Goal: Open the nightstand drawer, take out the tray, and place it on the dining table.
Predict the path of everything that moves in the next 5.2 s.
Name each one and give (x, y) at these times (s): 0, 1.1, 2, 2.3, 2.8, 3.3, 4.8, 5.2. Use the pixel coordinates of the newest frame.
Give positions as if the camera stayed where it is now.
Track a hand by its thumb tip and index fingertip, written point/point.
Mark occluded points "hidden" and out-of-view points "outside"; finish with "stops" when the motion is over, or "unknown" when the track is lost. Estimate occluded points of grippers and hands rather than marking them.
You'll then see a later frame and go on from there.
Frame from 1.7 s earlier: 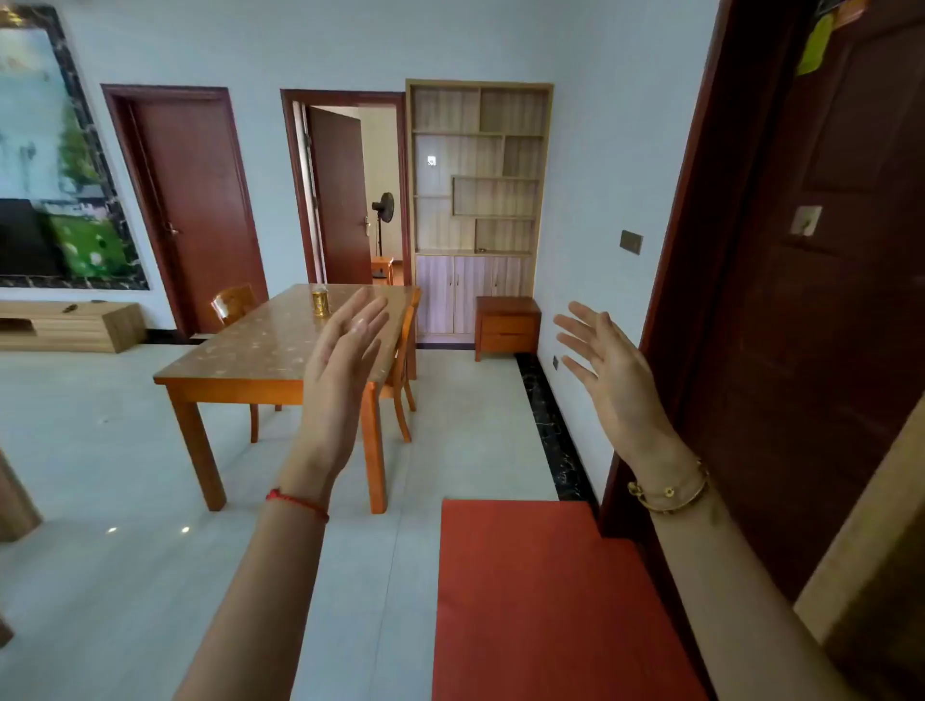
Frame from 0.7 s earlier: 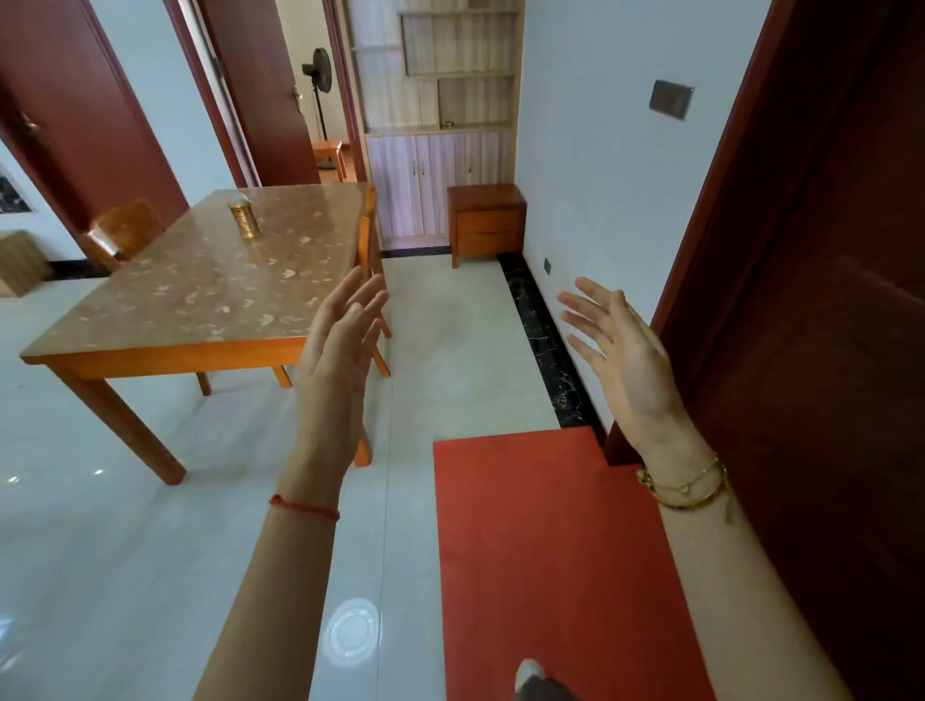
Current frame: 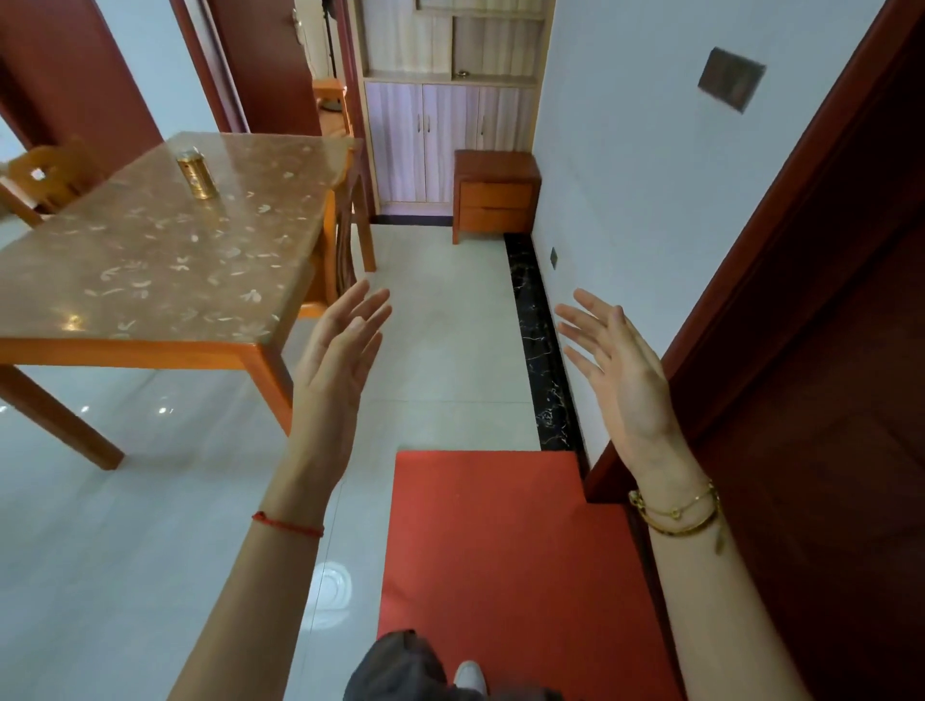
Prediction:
left hand: (362, 319)/(370, 280) (421, 152)/(426, 144) (431, 95)/(434, 95) (440, 79)/(440, 87) (446, 66)/(449, 66) (467, 62)/(470, 62) (482, 157)/(481, 159) (484, 190)/(484, 190)
right hand: (613, 308)/(574, 293) (538, 166)/(524, 169) (509, 111)/(498, 116) (511, 106)/(500, 111) (508, 81)/(501, 87) (522, 77)/(515, 83) (511, 169)/(505, 171) (510, 192)/(506, 195)

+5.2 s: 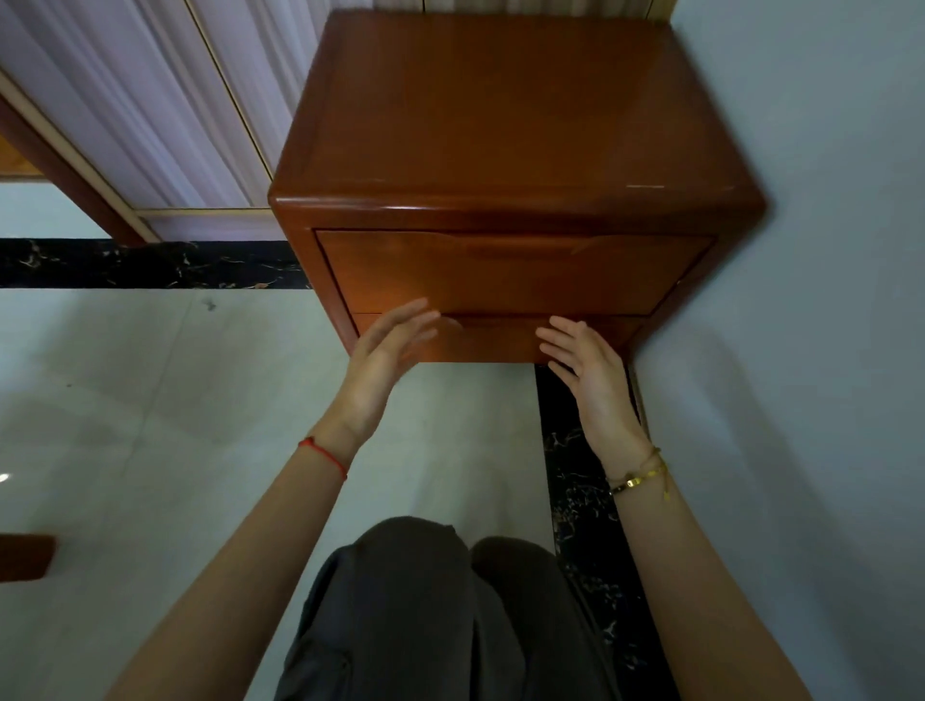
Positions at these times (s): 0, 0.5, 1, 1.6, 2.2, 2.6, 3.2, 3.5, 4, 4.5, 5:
lower wooden nightstand drawer: (494, 340) (494, 340) (489, 338) (501, 377) (507, 435) (507, 444) stops
white tray with green leaves and yellow flowers: hidden hidden hidden (511, 371) (511, 371) (511, 371) (503, 381) (500, 374) (505, 366) (512, 345) (580, 266)
left hand: (425, 317)/(432, 304) (468, 325)/(456, 326) (460, 323)/(464, 322) (459, 374)/(462, 374) (435, 430)/(442, 418) (436, 433)/(442, 426) (435, 390)/(431, 389) (434, 394)/(425, 399) (428, 378)/(416, 382) (422, 361)/(416, 357) (322, 422)/(322, 391)
right hand: (580, 323)/(551, 319) (536, 323)/(533, 329) (522, 321)/(521, 322) (527, 369)/(522, 379) (552, 440)/(544, 463) (549, 448)/(550, 423) (584, 398)/(593, 409) (589, 410)/(592, 414) (583, 387)/(587, 391) (607, 378)/(607, 375) (722, 423)/(693, 413)

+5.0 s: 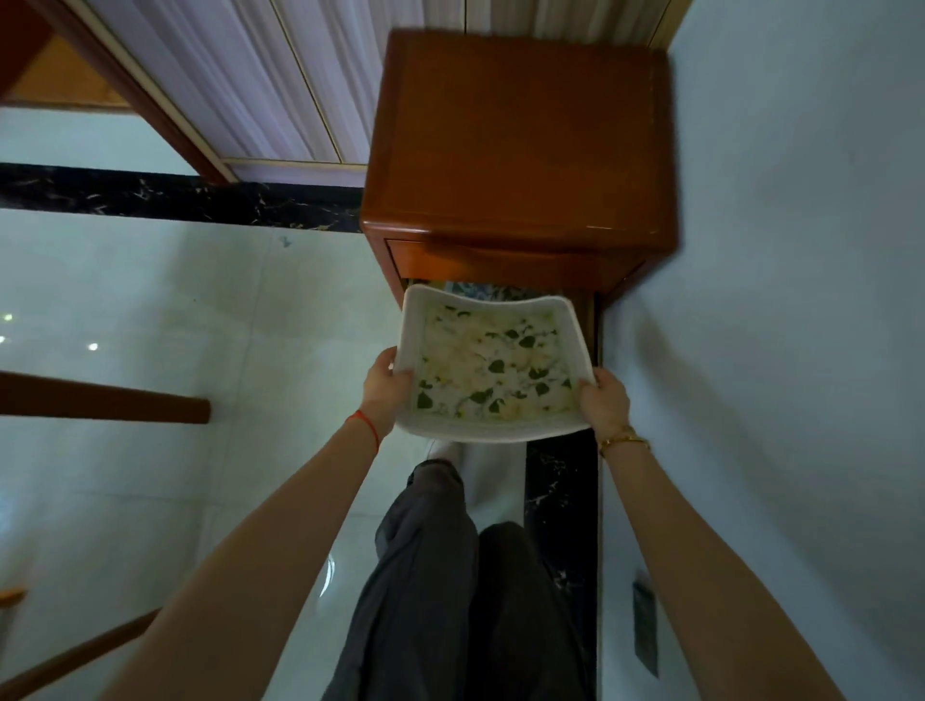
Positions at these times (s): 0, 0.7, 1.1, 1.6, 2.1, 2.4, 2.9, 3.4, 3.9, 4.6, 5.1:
white tray with green leaves and yellow flowers: (491, 363) outside hidden hidden hidden hidden outside outside outside outside outside
left hand: (409, 370)/(405, 352) outside unknown
right hand: (584, 384)/(580, 376) (498, 564)/(472, 516) outside unknown

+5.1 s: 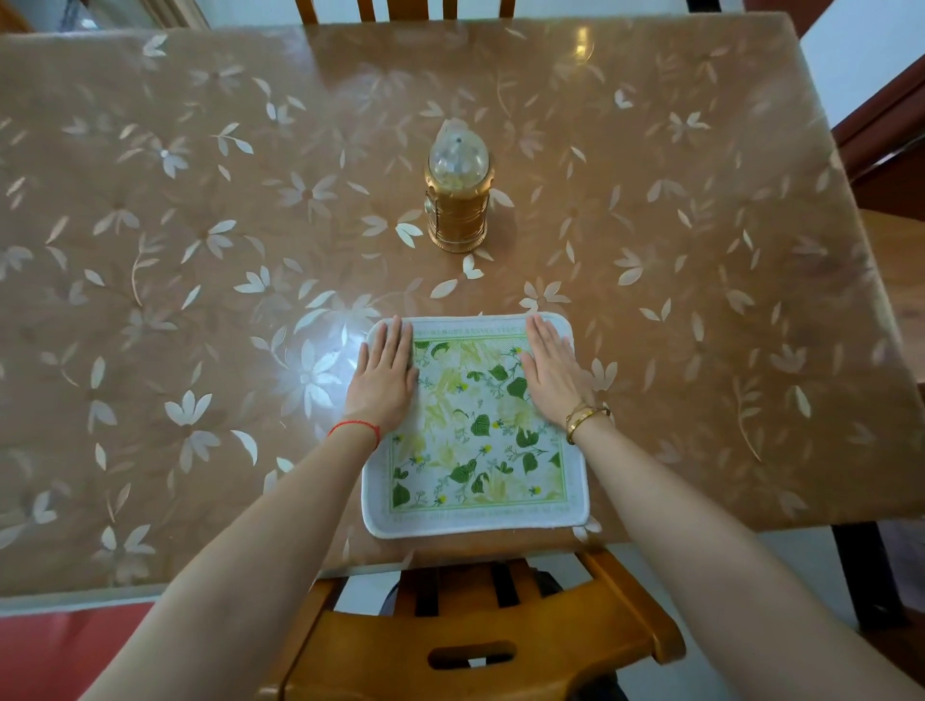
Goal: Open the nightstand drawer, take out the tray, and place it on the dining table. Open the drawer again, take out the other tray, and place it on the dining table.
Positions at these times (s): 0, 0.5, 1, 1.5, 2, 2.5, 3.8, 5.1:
left hand: (412, 363)/(401, 322) (418, 411)/(390, 370) (404, 496)/(376, 446) (443, 551)/(421, 499) (404, 549)/(365, 518) (411, 523)/(411, 489) outside outside
right hand: (527, 350)/(533, 317) (545, 419)/(565, 378) (557, 468)/(577, 416) (533, 538)/(545, 485) (554, 520)/(585, 489) (650, 483)/(619, 475) outside outside

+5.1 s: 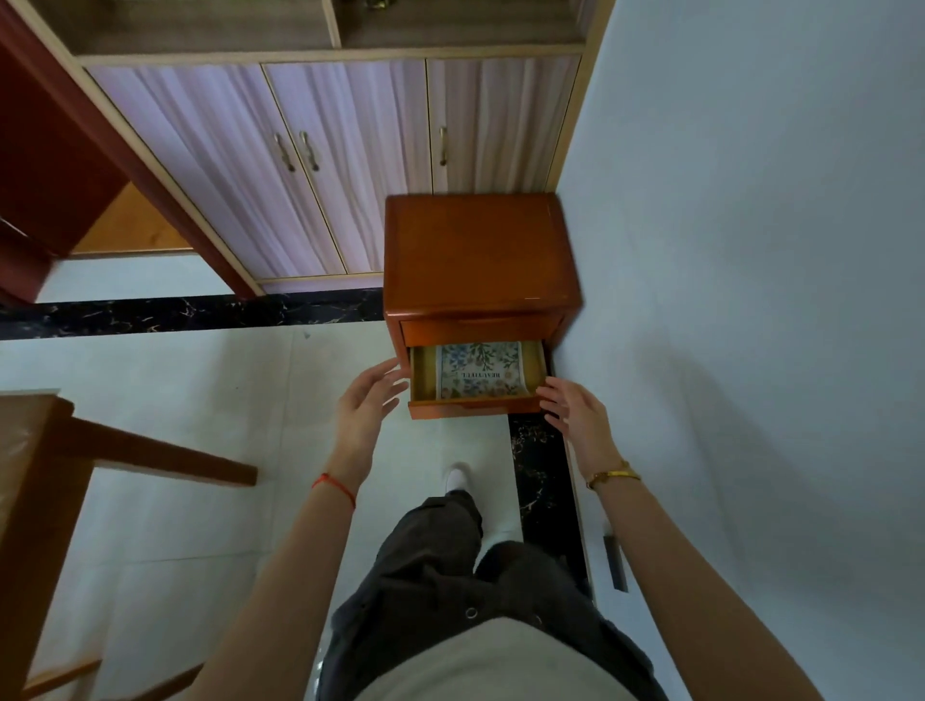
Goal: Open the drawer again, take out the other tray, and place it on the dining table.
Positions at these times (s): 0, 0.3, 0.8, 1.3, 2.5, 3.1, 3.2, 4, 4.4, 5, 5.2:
floral tray printed with BEAUTIFUL: (480, 370) (480, 370) (480, 370) (481, 375) (484, 378) (483, 381) (478, 377) (257, 322) (57, 292) outside outside
left hand: (389, 374)/(402, 365) (428, 342)/(430, 338) (446, 365)/(449, 361) (451, 380)/(451, 380) (444, 380)/(443, 374) (425, 401)/(414, 387) (415, 404)/(404, 386) (174, 422)/(141, 397) outside outside outside
right hand: (563, 382)/(543, 382) (563, 355)/(545, 358) (538, 362)/(530, 364) (515, 372)/(521, 381) (527, 382)/(533, 384) (551, 396)/(553, 387) (552, 392)/(554, 383) (376, 307)/(375, 297) (208, 271)/(206, 259) (44, 200)/(38, 194) outside

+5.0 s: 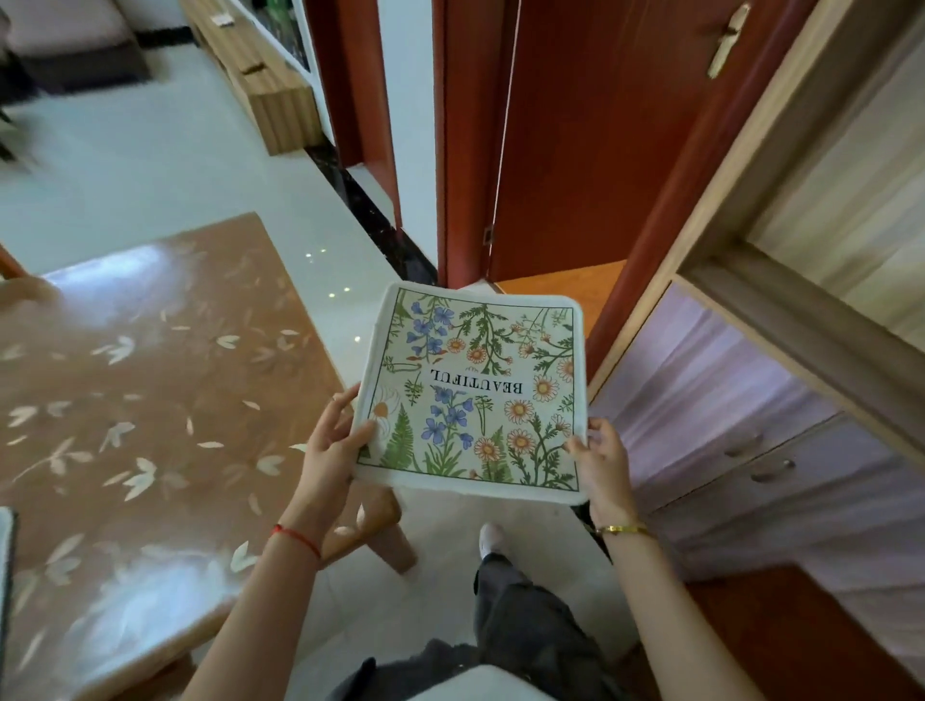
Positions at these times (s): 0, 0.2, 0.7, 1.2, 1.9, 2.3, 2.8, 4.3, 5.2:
floral tray printed with BEAUTIFUL: (473, 390) (474, 317) (441, 220) (380, 145) (289, 93) (225, 74) (111, 88) outside outside
left hand: (376, 427)/(368, 391) (394, 362)/(381, 330) (382, 264)/(367, 241) (332, 188)/(319, 168) (256, 114)/(249, 111) (204, 97)/(194, 91) (109, 119)/(87, 112) outside outside
right hand: (569, 441)/(570, 430) (564, 346)/(564, 339) (515, 235)/(514, 228) (445, 153)/(442, 147) (343, 91)/(341, 86) (275, 71)/(273, 64) (154, 71)/(151, 71) outside outside

